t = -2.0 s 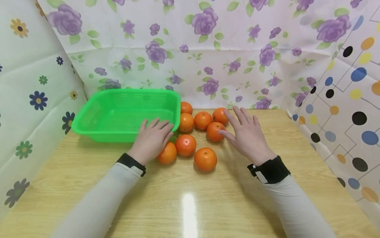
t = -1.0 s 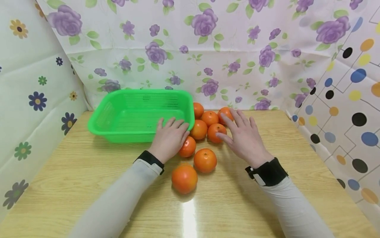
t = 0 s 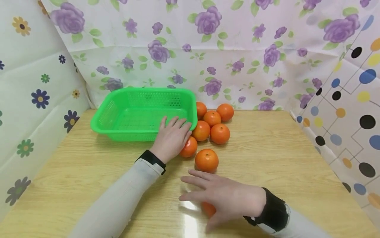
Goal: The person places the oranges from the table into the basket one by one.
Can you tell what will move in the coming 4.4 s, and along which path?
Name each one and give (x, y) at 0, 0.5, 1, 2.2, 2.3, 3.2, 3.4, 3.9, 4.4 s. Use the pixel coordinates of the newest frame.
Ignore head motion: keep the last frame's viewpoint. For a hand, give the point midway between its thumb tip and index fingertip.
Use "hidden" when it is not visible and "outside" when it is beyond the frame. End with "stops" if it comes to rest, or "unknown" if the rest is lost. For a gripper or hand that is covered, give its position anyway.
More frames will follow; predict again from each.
orange: (211, 206) (212, 197) (211, 192) (216, 183) (216, 174) (193, 112) (190, 111) (187, 115) (184, 120)
right hand: (190, 212) (199, 207) (198, 202) (203, 185) (201, 178) (183, 114) (181, 111) (179, 116) (177, 123)

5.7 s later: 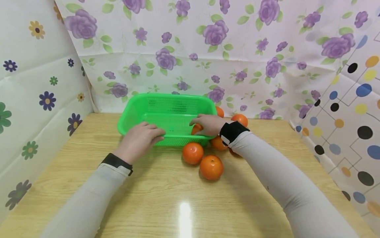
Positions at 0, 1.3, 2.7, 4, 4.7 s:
right hand: (190, 130) (196, 130) (206, 162) (205, 169) (205, 168)

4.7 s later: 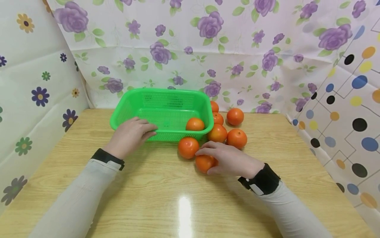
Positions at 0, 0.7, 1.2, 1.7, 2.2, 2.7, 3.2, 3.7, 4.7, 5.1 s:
orange: (206, 162) (206, 162) (208, 158) (207, 147) (205, 131) (204, 122) (201, 113) (198, 109) (193, 108) (194, 109)
right hand: (200, 163) (200, 163) (202, 160) (200, 149) (199, 134) (198, 124) (196, 114) (191, 110) (187, 108) (188, 109)

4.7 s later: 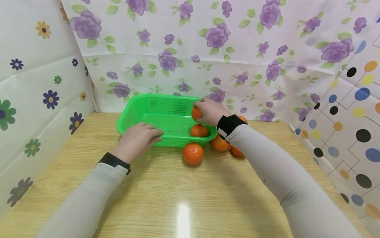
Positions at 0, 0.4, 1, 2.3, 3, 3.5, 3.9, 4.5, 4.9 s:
orange: (198, 114) (199, 115) (198, 117) (197, 118) (197, 119) stops
right hand: (192, 114) (193, 114) (192, 116) (192, 118) (192, 119) (193, 121) (194, 124) (194, 119) (193, 118)

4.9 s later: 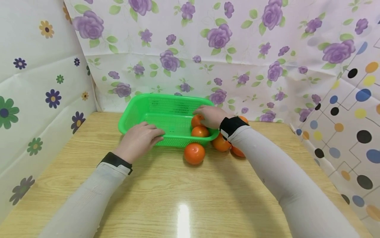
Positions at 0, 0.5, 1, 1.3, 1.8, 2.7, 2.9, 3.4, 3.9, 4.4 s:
right hand: (194, 118) (194, 122) (191, 133) (190, 139) (190, 151) (189, 160) (188, 159) (186, 158) stops

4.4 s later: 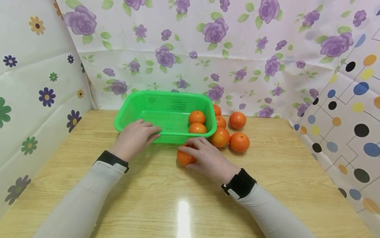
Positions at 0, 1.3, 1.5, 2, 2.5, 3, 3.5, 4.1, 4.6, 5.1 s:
orange: (187, 155) (187, 156) (187, 156) (188, 142) (185, 122) (185, 119) (181, 122) (180, 125) (178, 128) (178, 129)
left hand: (159, 134) (138, 134) stops
right hand: (181, 157) (181, 157) (182, 158) (183, 145) (179, 124) (179, 120) (176, 121) (173, 125) (172, 128) (172, 128)

